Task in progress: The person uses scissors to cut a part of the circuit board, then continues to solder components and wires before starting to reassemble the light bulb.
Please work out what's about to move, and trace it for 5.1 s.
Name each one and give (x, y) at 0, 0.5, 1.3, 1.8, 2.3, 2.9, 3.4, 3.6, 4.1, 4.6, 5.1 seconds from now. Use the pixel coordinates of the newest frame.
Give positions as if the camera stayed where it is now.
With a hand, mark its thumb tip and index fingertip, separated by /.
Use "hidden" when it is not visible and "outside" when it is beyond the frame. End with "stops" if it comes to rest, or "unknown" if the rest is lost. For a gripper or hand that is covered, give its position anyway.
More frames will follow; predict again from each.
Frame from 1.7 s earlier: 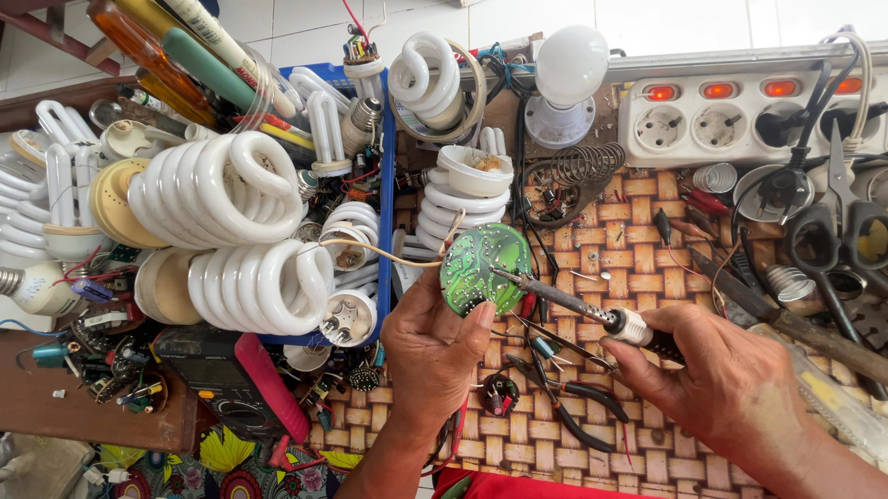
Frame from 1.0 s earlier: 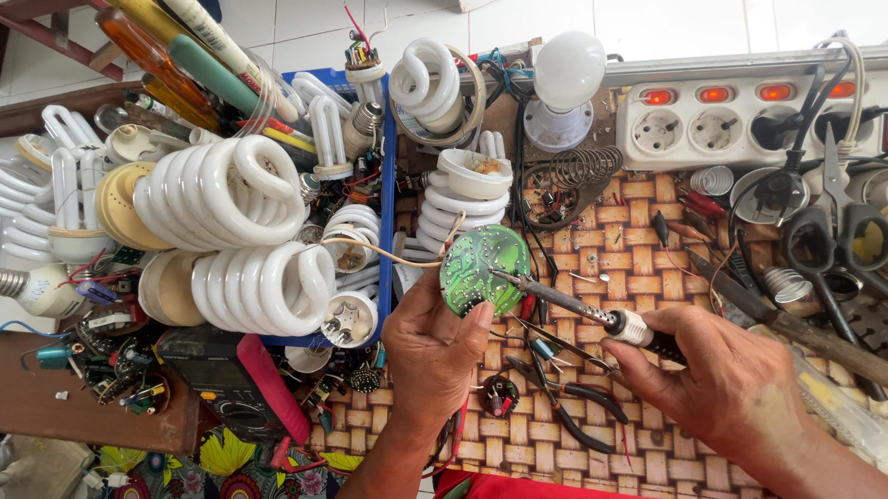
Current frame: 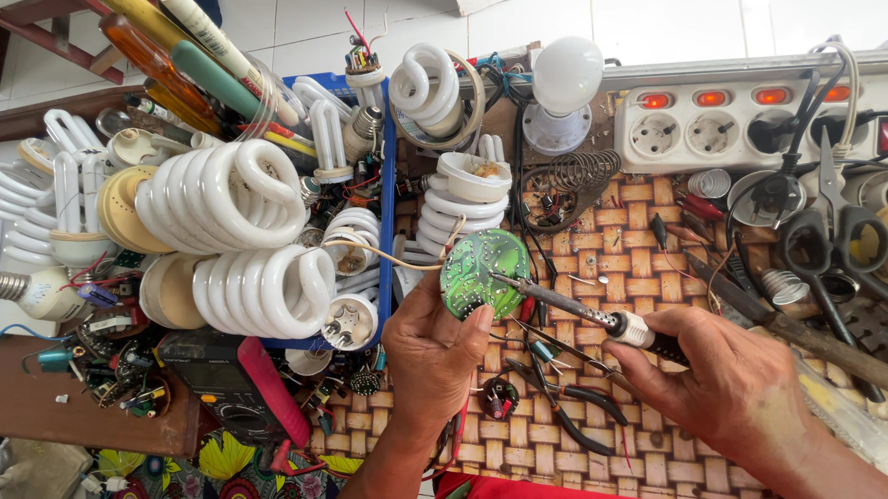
round green circuit board with wires: (484, 277) (485, 277) (490, 278) (492, 282) (488, 280) (483, 284) (480, 280) (478, 278) (477, 274) (457, 263) (492, 273)
soldering iron: (630, 328) (630, 330) (637, 330) (640, 336) (656, 329) (665, 323) (664, 317) (663, 317) (665, 311) (661, 275) (648, 265)
left hand: (489, 311)/(465, 259) (491, 311)/(466, 259) (496, 314)/(458, 252) (500, 323)/(458, 267) (487, 312)/(469, 269) (464, 311)/(467, 253) (464, 307)/(461, 253) (466, 307)/(460, 251) (463, 306)/(455, 249) (446, 293)/(444, 252) (494, 309)/(470, 256)
right hand: (612, 350)/(657, 330) (614, 349)/(659, 330) (620, 351)/(662, 322) (625, 359)/(660, 324) (638, 347)/(676, 319) (647, 340)/(690, 313) (649, 336)/(688, 307) (648, 335)/(684, 307) (651, 331)/(688, 305) (656, 296)/(686, 281) (638, 278)/(669, 257)

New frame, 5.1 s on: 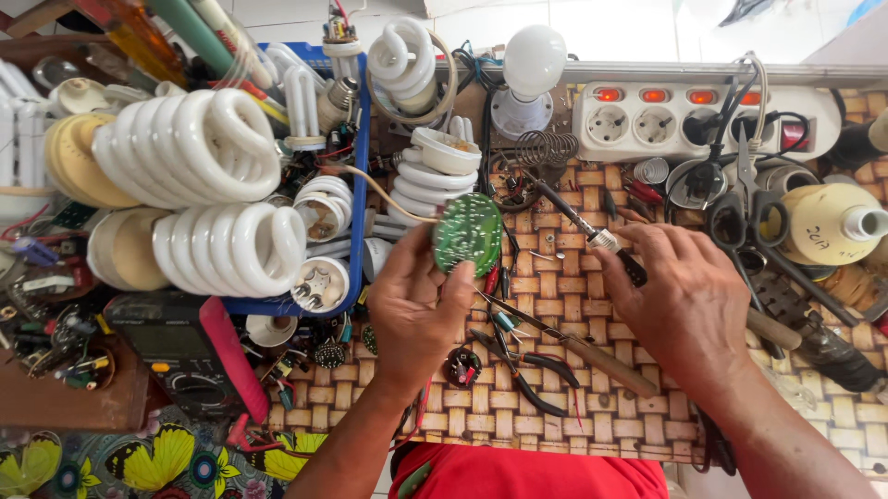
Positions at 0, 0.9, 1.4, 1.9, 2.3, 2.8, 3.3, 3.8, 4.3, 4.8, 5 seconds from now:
round green circuit board with wires: (468, 236) (604, 315) (567, 327) (521, 323) (523, 300) (514, 290) (530, 267) (482, 243) (214, 165) (160, 148) (143, 154)
soldering iron: (602, 243) (619, 323) stops
large spiral bulb with yellowed base: (169, 150) (169, 150) (169, 150) (169, 150) (169, 150) (169, 150) (169, 150) (169, 150) (169, 150) (188, 143) (184, 144)
left hand: (468, 269)/(446, 220) (579, 381)/(533, 255) (529, 357)/(525, 274) (487, 357)/(479, 275) (494, 327)/(485, 253) (492, 324)/(480, 251) (457, 301)/(445, 246) (320, 280)/(287, 230) (3, 245)/outside (13, 213)/outside (40, 209)/outside
right hand: (595, 249)/(621, 230) (602, 389)/(592, 263) (558, 382)/(574, 274) (516, 378)/(535, 276) (508, 350)/(537, 254) (504, 341)/(507, 250) (525, 316)/(534, 221) (478, 306)/(482, 192) (209, 250)/(209, 116) (165, 224)/(151, 100) (147, 237)/(135, 101)

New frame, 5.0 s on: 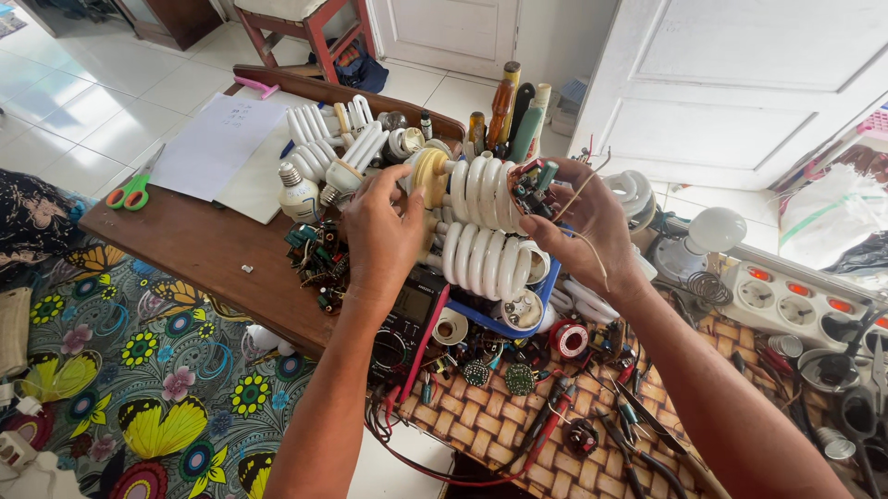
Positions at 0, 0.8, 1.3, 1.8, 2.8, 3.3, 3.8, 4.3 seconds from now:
round green circuit board with wires: (536, 187) (578, 175) (825, 289) (872, 392) outside (780, 422) (760, 425) (755, 430)
large spiral bulb with yellowed base: (469, 189) (493, 175) (662, 253) (710, 324) (681, 406) (684, 419) (681, 436) (678, 440)
left hand: (416, 190)/(407, 168) (433, 171)/(425, 144) (628, 257)/(605, 225) (726, 297)/(655, 225) (772, 488)/(719, 359) (780, 496)/(730, 374) (774, 493)/(732, 377) outside/(732, 379)
right hand: (514, 228)/(540, 162) (552, 216)/(587, 147) (822, 337)/(815, 253) (872, 439)/(861, 359) outside (765, 479)/(788, 373) (767, 485)/(767, 381) (764, 497)/(757, 379)

